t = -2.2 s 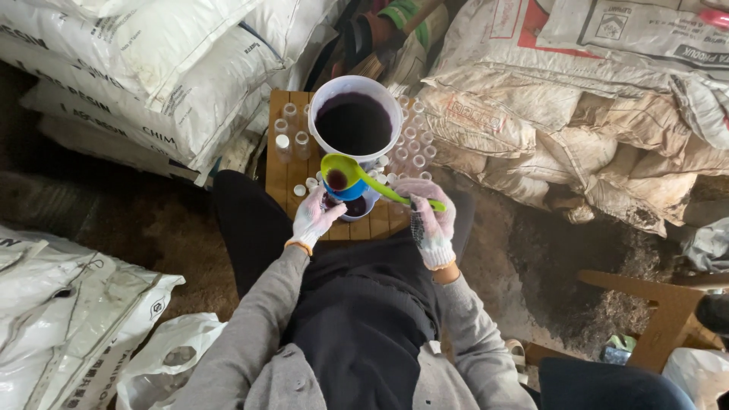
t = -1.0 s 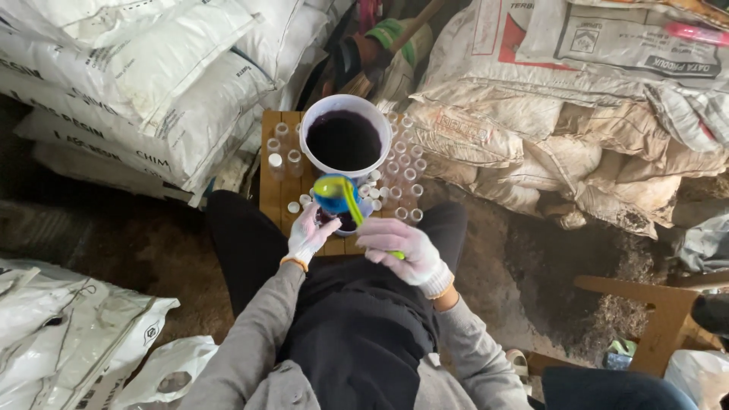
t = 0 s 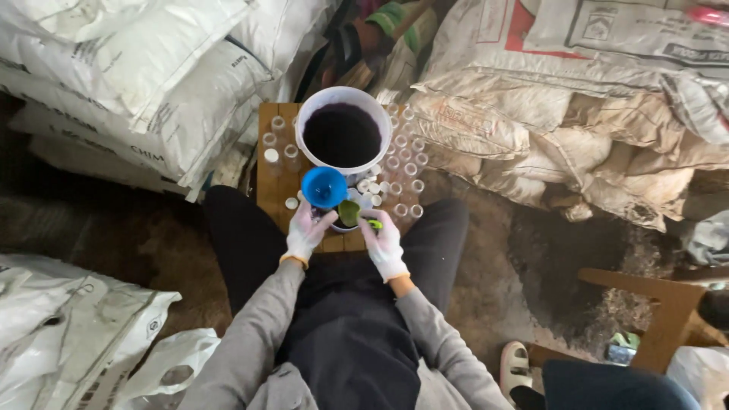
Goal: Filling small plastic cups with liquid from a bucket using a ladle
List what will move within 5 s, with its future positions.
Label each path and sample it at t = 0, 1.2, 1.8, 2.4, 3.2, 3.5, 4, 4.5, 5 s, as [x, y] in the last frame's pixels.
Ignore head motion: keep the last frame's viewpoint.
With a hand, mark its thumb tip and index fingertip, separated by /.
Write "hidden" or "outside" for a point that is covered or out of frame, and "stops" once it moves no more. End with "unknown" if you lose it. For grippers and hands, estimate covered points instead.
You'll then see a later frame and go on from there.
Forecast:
green plastic ladle: [358, 216] [401, 175] [381, 175] [402, 191] [360, 212] [372, 207] [414, 182] [401, 174] [388, 192]
blue plastic funnel: [323, 187] [339, 187] [349, 170] [330, 172] [333, 185] [333, 187] [336, 187] [353, 189] [351, 194]
small clear plastic bottle: [319, 212] [329, 212] [338, 194] [325, 200] [323, 211] [324, 212] [328, 212] [338, 212] [336, 210]
left hand: [339, 213]/[323, 199] [346, 216]/[335, 208] [364, 198]/[350, 174] [345, 205]/[329, 188] [341, 210]/[328, 197] [341, 211]/[326, 191] [345, 215]/[332, 196] [358, 218]/[348, 195] [357, 218]/[346, 192]
right hand: [359, 221]/[362, 212] [446, 174]/[447, 175] [412, 217]/[408, 202] [439, 194]/[434, 193] [373, 211]/[371, 207] [400, 202]/[398, 201] [475, 181]/[472, 185] [460, 166]/[459, 173] [433, 197]/[428, 193]

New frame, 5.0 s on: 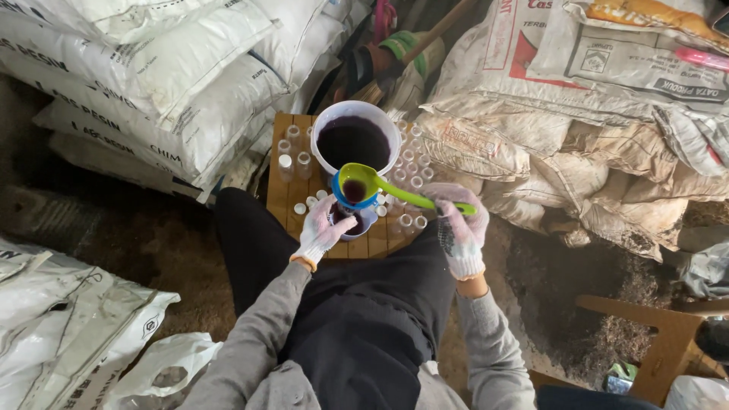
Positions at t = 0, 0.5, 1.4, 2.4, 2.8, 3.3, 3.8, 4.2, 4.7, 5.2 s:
green plastic ladle: [392, 190] [388, 180] [416, 168] [364, 228] [364, 228] [372, 226] [358, 229] [367, 231] stops
blue plastic funnel: [354, 198] [352, 185] [345, 181] [344, 197] [338, 197] [332, 199] [335, 198] [334, 202] [335, 208] [336, 209]
small clear plastic bottle: [338, 213] [338, 210] [333, 208] [329, 218] [325, 219] [324, 223] [325, 221] [326, 224] [324, 229] [326, 230]
left hand: [358, 221]/[349, 196] [356, 217]/[347, 194] [353, 215]/[344, 197] [346, 224]/[332, 200] [342, 225]/[326, 204] [345, 226]/[327, 203] [348, 225]/[328, 204] [347, 230]/[332, 208] [348, 231]/[332, 214] [350, 232]/[337, 218]
right hand: [434, 197]/[430, 193] [410, 214]/[406, 201] [463, 198]/[456, 189] [378, 221]/[375, 219] [380, 221]/[376, 220] [412, 220]/[401, 220] [367, 248]/[361, 242] [376, 236]/[370, 232] [373, 236]/[366, 233] [378, 232]/[372, 229]

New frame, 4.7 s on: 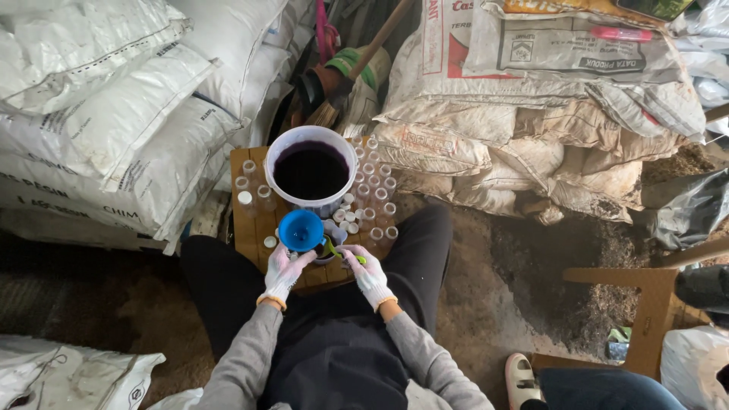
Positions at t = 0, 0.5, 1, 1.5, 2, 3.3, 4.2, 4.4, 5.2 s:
right hand: [343, 252]/[337, 249] [348, 247]/[342, 244] [346, 253]/[344, 245] [330, 270]/[327, 258] [341, 247]/[337, 241] [362, 239]/[355, 235] [343, 272]/[336, 262] [341, 272]/[335, 262] [342, 263]/[337, 252]

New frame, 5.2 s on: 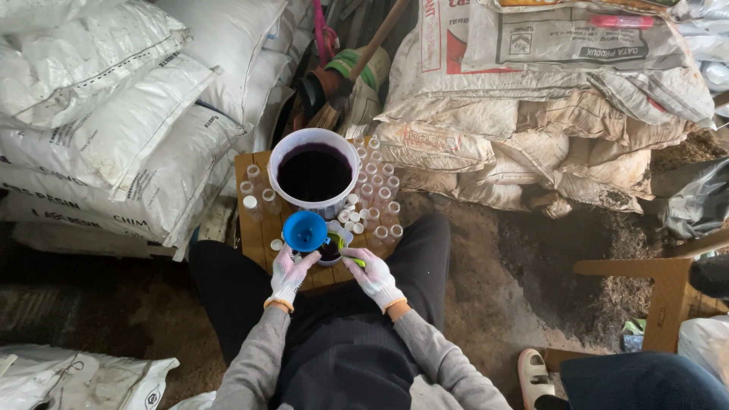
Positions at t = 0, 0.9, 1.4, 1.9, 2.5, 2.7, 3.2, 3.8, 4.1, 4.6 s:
green plastic ladle: [342, 248] [342, 254] [356, 248] [377, 225] [364, 197] [362, 193] [361, 199] [333, 207] [342, 212] [334, 215]
blue plastic funnel: [304, 230] [304, 231] [307, 234] [309, 226] [314, 210] stops
small clear plastic bottle: [297, 255] [297, 257] [300, 258] [300, 251] [306, 238] stops
left hand: [320, 254]/[300, 235] [318, 257]/[299, 236] [323, 256]/[301, 236] [324, 248]/[304, 236] [329, 240]/[315, 225] [328, 240]/[314, 223] [322, 239]/[309, 224] stops
right hand: [346, 263]/[341, 252] [352, 253]/[348, 248] [390, 238]/[382, 237] [419, 213]/[408, 209] [425, 183]/[417, 186] [422, 185]/[416, 187] [412, 193]/[406, 191] [373, 226]/[366, 211] [376, 246]/[365, 225] [378, 281]/[365, 247]

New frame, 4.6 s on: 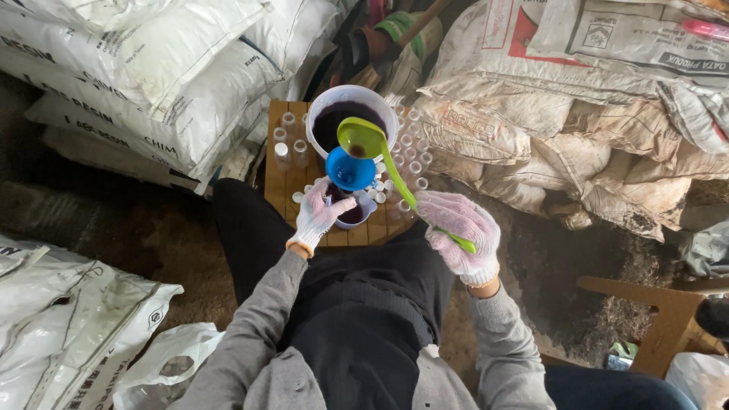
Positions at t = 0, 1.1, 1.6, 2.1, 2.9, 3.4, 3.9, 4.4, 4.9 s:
green plastic ladle: [393, 171] [417, 161] [379, 209] [375, 207] [372, 210] [385, 198] [402, 178] [372, 186] [379, 178]
blue plastic funnel: [352, 170] [339, 175] [345, 187] stops
small clear plastic bottle: [337, 195] [331, 201] [332, 211] stops
left hand: [355, 201]/[345, 186] [353, 205]/[340, 194] [350, 212]/[338, 202] [354, 211]/[339, 193] [349, 212]/[336, 192] stops
right hand: [426, 243]/[416, 209] [454, 180]/[448, 172] [366, 214]/[366, 204] [366, 211]/[366, 208] [398, 198]/[395, 201] [439, 193]/[421, 196] [466, 179]/[449, 182] [428, 220]/[413, 214] [439, 208]/[421, 201]

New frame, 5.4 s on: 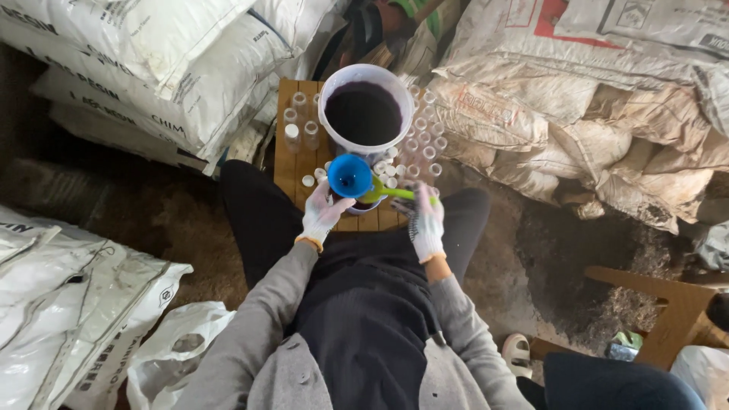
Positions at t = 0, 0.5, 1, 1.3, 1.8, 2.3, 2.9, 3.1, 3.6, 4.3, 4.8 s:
green plastic ladle: [391, 191] [456, 205] [456, 205] [456, 205] [456, 205] [456, 205] [456, 205] [456, 205] [456, 205] hidden hidden
blue plastic funnel: [350, 175] [357, 173] [390, 158] [371, 180] [373, 187] [377, 203] stops
small clear plastic bottle: [336, 198] [343, 198] [349, 188] [342, 183] [362, 203] [396, 224] [391, 209] [384, 204] [387, 202] [390, 200] [386, 190]
left hand: [358, 201]/[346, 184] [364, 198]/[353, 185] [362, 196]/[353, 176] [360, 191]/[345, 169] [382, 198]/[375, 183] [438, 220]/[413, 217] [432, 261]/[408, 255] [422, 249]/[410, 239] [403, 244]/[411, 236] [409, 220]/[398, 200] [401, 192]/[390, 189]
right hand: [415, 179]/[419, 183] [372, 199]/[371, 176] [389, 179]/[397, 169] [368, 197]/[372, 191] [355, 180]/[357, 193] [377, 251]/[389, 261] [360, 197]/[380, 233] [364, 179]/[378, 211] [395, 280]/[426, 275] [380, 160]/[393, 194] [382, 149]/[391, 186]

